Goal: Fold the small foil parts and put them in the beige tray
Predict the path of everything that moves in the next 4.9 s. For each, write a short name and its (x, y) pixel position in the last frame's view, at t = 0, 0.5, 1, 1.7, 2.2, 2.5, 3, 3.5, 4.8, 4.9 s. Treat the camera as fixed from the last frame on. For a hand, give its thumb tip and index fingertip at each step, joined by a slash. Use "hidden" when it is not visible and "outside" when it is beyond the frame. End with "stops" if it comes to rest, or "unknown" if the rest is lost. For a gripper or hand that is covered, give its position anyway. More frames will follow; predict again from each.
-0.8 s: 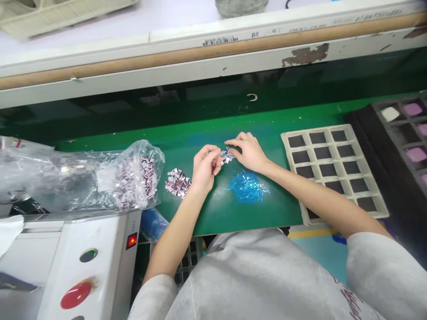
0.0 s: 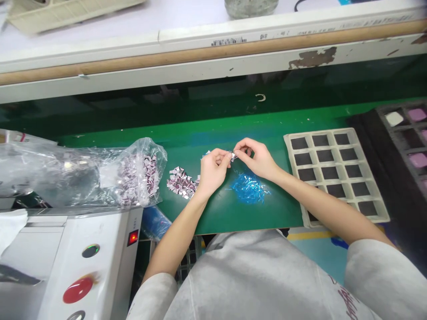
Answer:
small foil part: (233, 156) (224, 149) hidden hidden hidden hidden hidden hidden hidden hidden
left hand: (235, 153)/(231, 157) (227, 147)/(223, 153) (220, 156)/(217, 158) (234, 151)/(229, 154) (236, 152)/(231, 156) (226, 151)/(223, 154) (224, 146)/(220, 156) (236, 153)/(234, 157) (223, 155)/(222, 156) (220, 158)/(220, 158)
right hand: (235, 152)/(236, 154) (239, 155)/(240, 160) (236, 154)/(232, 151) (236, 152)/(237, 152) (234, 157)/(236, 159) (240, 158)/(242, 161) (237, 156)/(234, 152) (235, 154)/(237, 154) (241, 156)/(245, 162) (241, 155)/(248, 162)

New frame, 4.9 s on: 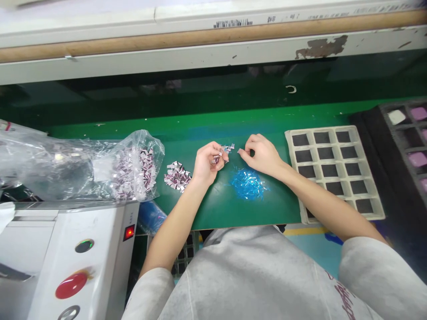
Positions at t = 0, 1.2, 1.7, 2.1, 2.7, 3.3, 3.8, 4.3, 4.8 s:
left hand: (220, 153)/(220, 153) (240, 150)/(236, 155) (236, 148)/(235, 155) (234, 147)/(234, 153) (238, 147)/(233, 155) (233, 145)/(228, 151) (224, 147)/(225, 150) (237, 144)/(232, 151) (231, 142)/(226, 151)
right hand: (241, 151)/(248, 158) (233, 150)/(239, 145) (236, 148)/(237, 152) (236, 147)/(236, 149) (237, 147)/(237, 149) (242, 153)/(242, 156) (235, 146)/(232, 146) (232, 149)/(234, 145) (237, 153)/(235, 156)

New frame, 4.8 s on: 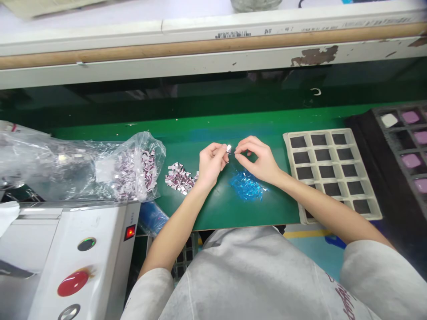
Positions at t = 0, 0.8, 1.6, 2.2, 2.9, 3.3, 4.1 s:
left hand: (230, 143)/(226, 152) (230, 143)/(224, 150) (233, 147)/(230, 153) (227, 143)/(223, 152) (220, 136)/(222, 150) (226, 140)/(224, 151) (228, 142)/(224, 156)
right hand: (237, 154)/(235, 157) (232, 151)/(230, 152) (233, 149)/(229, 151) (237, 156)/(236, 158) (229, 149)/(225, 151) (231, 148)/(229, 150) (231, 146)/(232, 150)

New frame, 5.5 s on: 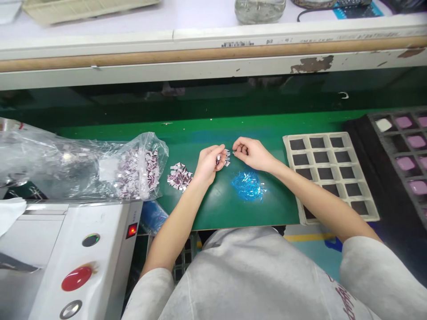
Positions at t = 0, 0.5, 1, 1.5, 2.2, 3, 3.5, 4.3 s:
left hand: (228, 144)/(225, 154) (233, 144)/(229, 155) (231, 144)/(229, 156) (218, 140)/(218, 153) (236, 147)/(233, 156) (218, 148)/(221, 151) (223, 138)/(218, 153) (230, 143)/(225, 150)
right hand: (236, 153)/(232, 152) (229, 148)/(231, 146) (232, 152)/(231, 154) (232, 153)/(228, 151) (238, 150)/(233, 153) (234, 153)/(232, 154) (229, 153)/(225, 155) (227, 151)/(229, 149)

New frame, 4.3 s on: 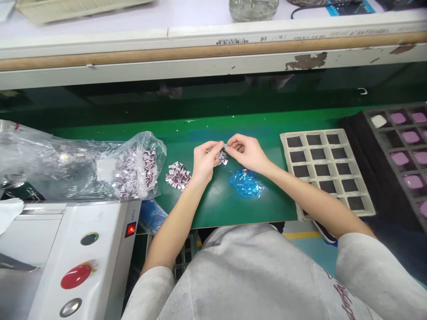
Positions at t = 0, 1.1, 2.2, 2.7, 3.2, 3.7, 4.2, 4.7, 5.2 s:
left hand: (227, 141)/(223, 148) (217, 144)/(214, 152) (245, 154)/(240, 160) (244, 155)/(240, 158) (238, 150)/(236, 156) (221, 141)/(219, 150) (217, 137)/(215, 146) (219, 136)/(217, 146) (218, 141)/(215, 147)
right hand: (224, 149)/(227, 147) (253, 155)/(245, 159) (243, 154)/(243, 159) (241, 149)/(241, 148) (241, 156)/(241, 158) (227, 163)/(226, 162) (224, 157)/(224, 157) (225, 158)/(226, 157) (234, 165)/(236, 164)

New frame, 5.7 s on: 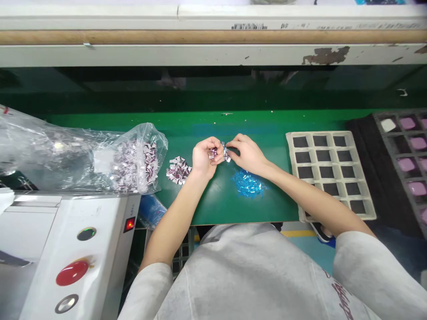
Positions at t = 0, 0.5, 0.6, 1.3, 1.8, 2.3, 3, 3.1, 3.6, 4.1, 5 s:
handful of purple and silver foil parts: (213, 154) (214, 152) (214, 151) (215, 149) (213, 150) (217, 154) (214, 148) (213, 148) (213, 152) (223, 156) hidden
small foil part: hidden hidden hidden hidden hidden (229, 151) (228, 146) (227, 141) hidden hidden hidden
small foil part: hidden hidden hidden hidden hidden hidden hidden hidden (228, 158) (234, 145) (232, 147)
left hand: (218, 139)/(215, 147) (229, 133)/(224, 145) (231, 133)/(225, 147) (229, 136)/(226, 150) (216, 134)/(217, 144) (226, 128)/(223, 145) (231, 135)/(226, 149) (229, 133)/(224, 148) (219, 131)/(216, 147) (236, 136)/(230, 151) (237, 141)/(231, 153)
right hand: (230, 152)/(225, 150) (230, 143)/(226, 146) (230, 142)/(227, 143) (232, 149)/(229, 152) (231, 154)/(227, 152) (232, 150)/(230, 152) (231, 148)/(231, 149) (234, 149)/(234, 151) (230, 161)/(228, 157) (237, 146)/(236, 149) (237, 152)/(234, 155)

